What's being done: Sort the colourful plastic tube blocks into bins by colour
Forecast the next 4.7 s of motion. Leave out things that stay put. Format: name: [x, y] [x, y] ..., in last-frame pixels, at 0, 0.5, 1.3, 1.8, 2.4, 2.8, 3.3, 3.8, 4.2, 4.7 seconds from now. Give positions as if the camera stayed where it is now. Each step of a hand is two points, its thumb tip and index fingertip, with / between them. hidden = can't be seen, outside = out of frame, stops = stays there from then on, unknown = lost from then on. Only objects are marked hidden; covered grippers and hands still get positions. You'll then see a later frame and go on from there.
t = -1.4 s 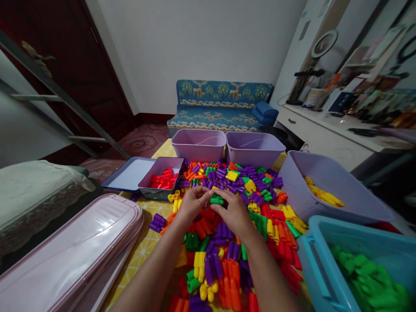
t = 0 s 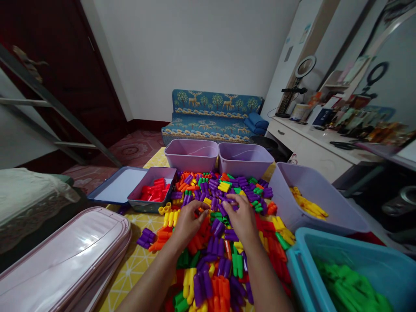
purple tube block: hidden hidden hidden hidden hidden [218, 203] [220, 204] [224, 190] [241, 148] hidden
left hand: [207, 211]/[208, 209] [210, 214]/[212, 203] [210, 214]/[210, 204] [212, 213]/[211, 204] [208, 212]/[210, 205] [210, 200]/[215, 192] [201, 201]/[210, 198] [205, 204]/[205, 198] stops
right hand: [228, 200]/[228, 196] [220, 203]/[215, 201] [222, 208]/[218, 199] [221, 211]/[216, 204] [223, 208]/[218, 204] [224, 207]/[220, 203] [224, 206]/[220, 202] [225, 190]/[226, 188] [234, 155]/[242, 149] [223, 197]/[220, 183]

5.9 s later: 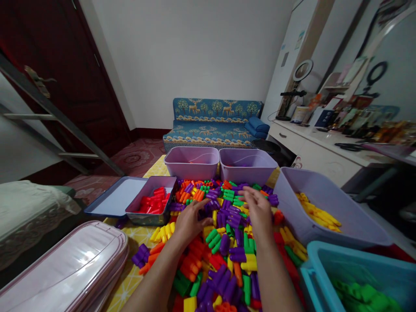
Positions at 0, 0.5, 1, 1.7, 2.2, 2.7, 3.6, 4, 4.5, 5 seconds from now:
yellow tube block: hidden hidden hidden hidden hidden hidden [215, 209] [213, 215] [213, 211] [219, 222]
left hand: [210, 219]/[210, 200] [207, 217]/[208, 199] [199, 207]/[201, 192] [213, 192]/[209, 194] [209, 197]/[210, 186] [205, 213]/[211, 200] [201, 208]/[207, 194] [205, 208]/[208, 203] [210, 206]/[216, 195] [217, 203]/[218, 193]
right hand: [247, 193]/[246, 188] [214, 219]/[211, 204] [214, 216]/[210, 201] [212, 187]/[211, 185] [224, 194]/[224, 187] [218, 212]/[215, 198] [217, 210]/[214, 207] [219, 207]/[216, 203] [218, 203]/[217, 196] [237, 194]/[237, 191]

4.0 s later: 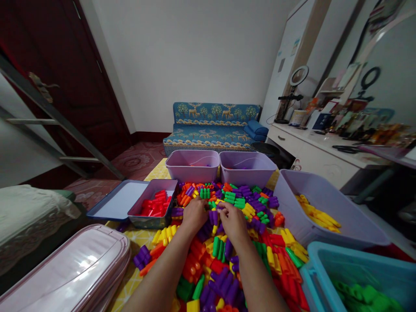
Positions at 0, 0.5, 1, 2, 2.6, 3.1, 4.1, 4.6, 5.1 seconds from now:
yellow tube block: [214, 218] [214, 214] [221, 224] [221, 224] [219, 227] [226, 211] hidden hidden hidden
left hand: [206, 211]/[209, 206] [211, 208]/[217, 198] [218, 205]/[219, 196] [211, 212]/[210, 200] [211, 215]/[208, 204] [210, 215]/[208, 204] [210, 215]/[221, 201] [213, 207]/[212, 202] [215, 203]/[215, 201]
right hand: [220, 209]/[217, 206] [219, 206]/[218, 198] [238, 196]/[238, 193] [229, 213]/[232, 201] [219, 231]/[216, 217] [222, 210]/[220, 213] [222, 217]/[220, 205] [218, 213]/[213, 204] [219, 213]/[213, 203]

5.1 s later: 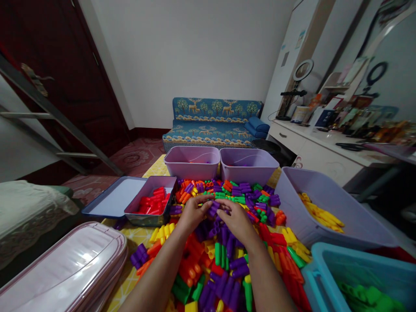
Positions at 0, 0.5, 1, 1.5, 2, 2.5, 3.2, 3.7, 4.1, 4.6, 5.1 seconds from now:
purple tube block: [216, 208] [214, 210] [234, 165] hidden hidden hidden hidden hidden hidden hidden hidden
green tube block: hidden hidden [221, 199] [221, 199] [220, 201] [220, 204] [223, 197] [224, 200] [216, 199] [215, 202] [252, 180]
left hand: [215, 201]/[215, 198] [216, 202]/[209, 205] [219, 173]/[217, 171] [207, 206]/[206, 196] [211, 214]/[210, 193] [214, 219]/[218, 194] [213, 199]/[210, 188] [214, 198]/[213, 192] [219, 204]/[216, 196] [218, 203]/[216, 198] [237, 186]/[232, 168]
right hand: [219, 211]/[213, 201] [215, 210]/[214, 203] [233, 178]/[236, 173] [230, 201]/[229, 199] [219, 210]/[225, 197] [221, 214]/[219, 196] [221, 206]/[219, 187] [219, 205]/[215, 187] [219, 204]/[214, 199] [216, 205]/[212, 203] [249, 183]/[246, 181]

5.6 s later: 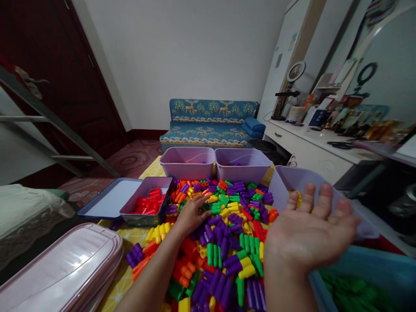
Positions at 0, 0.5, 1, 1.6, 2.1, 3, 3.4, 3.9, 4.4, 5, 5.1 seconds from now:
yellow tube block: [212, 198] [212, 198] [210, 198] [311, 178] hidden hidden hidden hidden hidden hidden hidden
green tube block: hidden [210, 207] [196, 200] [203, 218] hidden hidden hidden hidden hidden hidden hidden
yellow tube block: hidden hidden hidden hidden hidden [201, 196] [202, 193] [209, 195] [223, 196] hidden hidden
left hand: [209, 212]/[209, 197] [202, 215]/[207, 197] [210, 203]/[209, 193] [209, 200]/[207, 196] [209, 219]/[203, 197] [205, 203]/[207, 189] [204, 195]/[209, 187] [203, 191]/[202, 184] [210, 205]/[206, 205] unknown
right hand: [353, 217]/[348, 189] [220, 212]/[222, 203] [206, 202]/[209, 193] [268, 181]/[268, 177] [213, 207]/[217, 209] [209, 202]/[210, 191] [208, 201]/[211, 193] [208, 202]/[212, 200] [223, 198]/[224, 197] [207, 218]/[207, 217] [209, 217]/[209, 215]

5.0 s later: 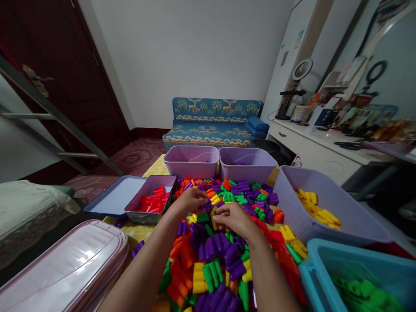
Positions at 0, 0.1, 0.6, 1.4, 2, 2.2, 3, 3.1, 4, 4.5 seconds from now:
yellow tube block: hidden hidden [230, 205] [223, 205] [239, 198] [228, 199] hidden hidden hidden hidden
right hand: [212, 217]/[212, 216] [214, 216]/[213, 215] [226, 203]/[226, 197] [218, 210]/[219, 191] [230, 197]/[228, 194] [224, 203]/[222, 197] [240, 196]/[242, 190] [243, 201]/[246, 193] [227, 211]/[222, 198] [228, 203]/[227, 197]

